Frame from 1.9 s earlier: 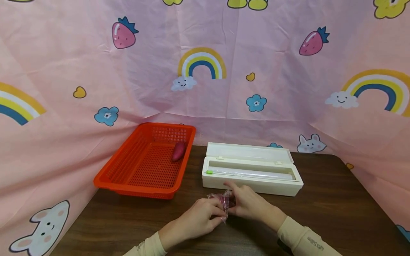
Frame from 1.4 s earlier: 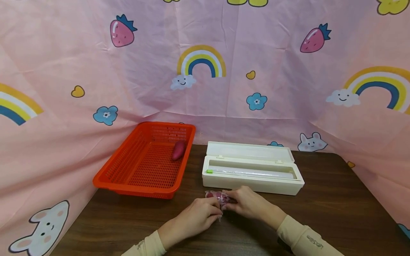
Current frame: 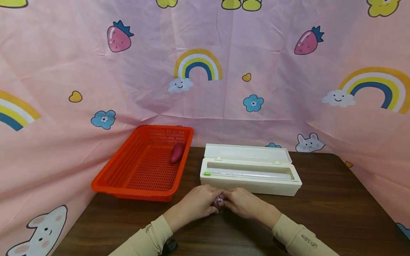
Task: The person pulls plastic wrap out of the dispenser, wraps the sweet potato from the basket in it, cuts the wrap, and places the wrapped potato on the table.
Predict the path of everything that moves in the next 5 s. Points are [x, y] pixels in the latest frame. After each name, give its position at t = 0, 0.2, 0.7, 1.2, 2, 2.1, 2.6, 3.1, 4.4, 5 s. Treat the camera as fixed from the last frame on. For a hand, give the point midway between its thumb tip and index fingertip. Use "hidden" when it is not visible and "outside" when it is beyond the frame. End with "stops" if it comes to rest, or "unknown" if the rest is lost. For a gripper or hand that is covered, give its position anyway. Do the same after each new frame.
plastic-wrapped purple sweet potato: [219, 201] [221, 200] [221, 200] [223, 202] [320, 206] [326, 206] [332, 206] [327, 209] [324, 197] [324, 197]
left hand: [214, 202] [214, 201] [213, 202] [214, 197] [210, 189] [210, 190] [213, 191] [214, 192] [220, 171] [218, 171]
right hand: [215, 201] [215, 200] [214, 201] [220, 203] [313, 208] [320, 207] [325, 208] [324, 200] [263, 172] [267, 174]

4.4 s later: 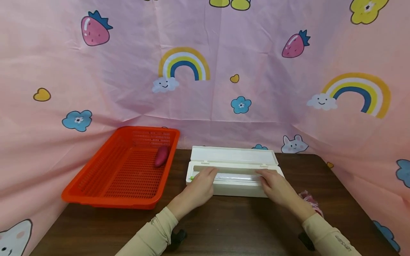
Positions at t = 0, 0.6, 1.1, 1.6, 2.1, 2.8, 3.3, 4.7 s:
left hand: [208, 175] [205, 175] [204, 177] [205, 174] [204, 174] [203, 171] [200, 167] [198, 163]

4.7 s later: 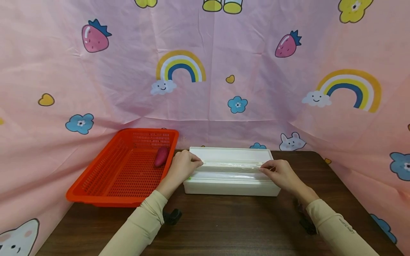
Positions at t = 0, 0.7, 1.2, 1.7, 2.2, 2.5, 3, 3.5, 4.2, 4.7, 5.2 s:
clear plastic wrap sheet: [232, 169] [231, 169] [231, 168] [232, 167] [232, 166] [232, 165] [233, 164] [233, 163] [233, 162] [233, 160] [233, 157]
left hand: [196, 162] [195, 162] [194, 162] [194, 160] [193, 158] [193, 156] [193, 153] [193, 151] [193, 148] [193, 145] [192, 142]
right hand: [253, 170] [254, 168] [255, 167] [256, 166] [257, 163] [257, 161] [258, 159] [259, 157] [260, 154] [261, 151] [261, 148]

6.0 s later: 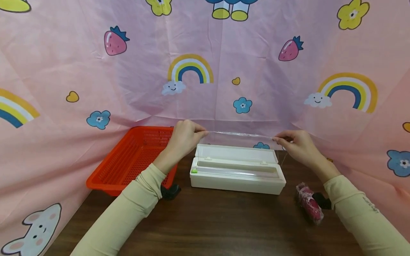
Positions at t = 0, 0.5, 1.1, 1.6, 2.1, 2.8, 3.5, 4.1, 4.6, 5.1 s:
clear plastic wrap sheet: [240, 149] [241, 149] [240, 161] [242, 171] [240, 185] [239, 199] [237, 204] stops
left hand: [203, 132] [203, 134] [200, 157] [199, 173] [194, 199] [195, 219] [194, 225] [195, 227] [194, 226] [194, 206]
right hand: [267, 139] [269, 140] [273, 157] [276, 171] [275, 195] [273, 216] [262, 224] [262, 228] stops

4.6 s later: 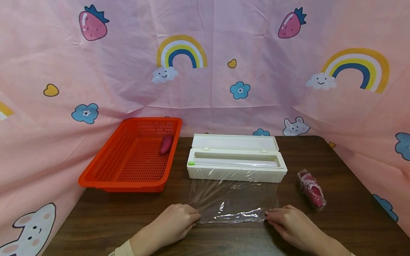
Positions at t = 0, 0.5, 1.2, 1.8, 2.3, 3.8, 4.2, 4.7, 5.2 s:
left hand: [191, 221] [189, 203] [159, 136] [162, 127] [162, 134] [166, 142] [165, 142] [166, 137] [165, 134]

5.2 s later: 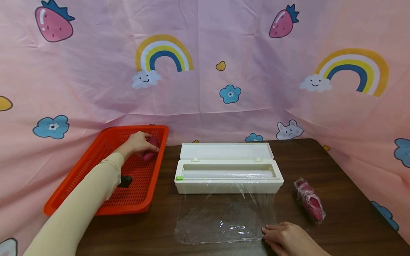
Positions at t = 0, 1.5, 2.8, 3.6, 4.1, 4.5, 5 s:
bare purple sweet potato: [151, 149] [148, 145] [163, 155] [176, 165] [187, 173] [198, 179] [214, 188]
left hand: [149, 144] [149, 141] [165, 153] [178, 162] [189, 170] [200, 175] [215, 186]

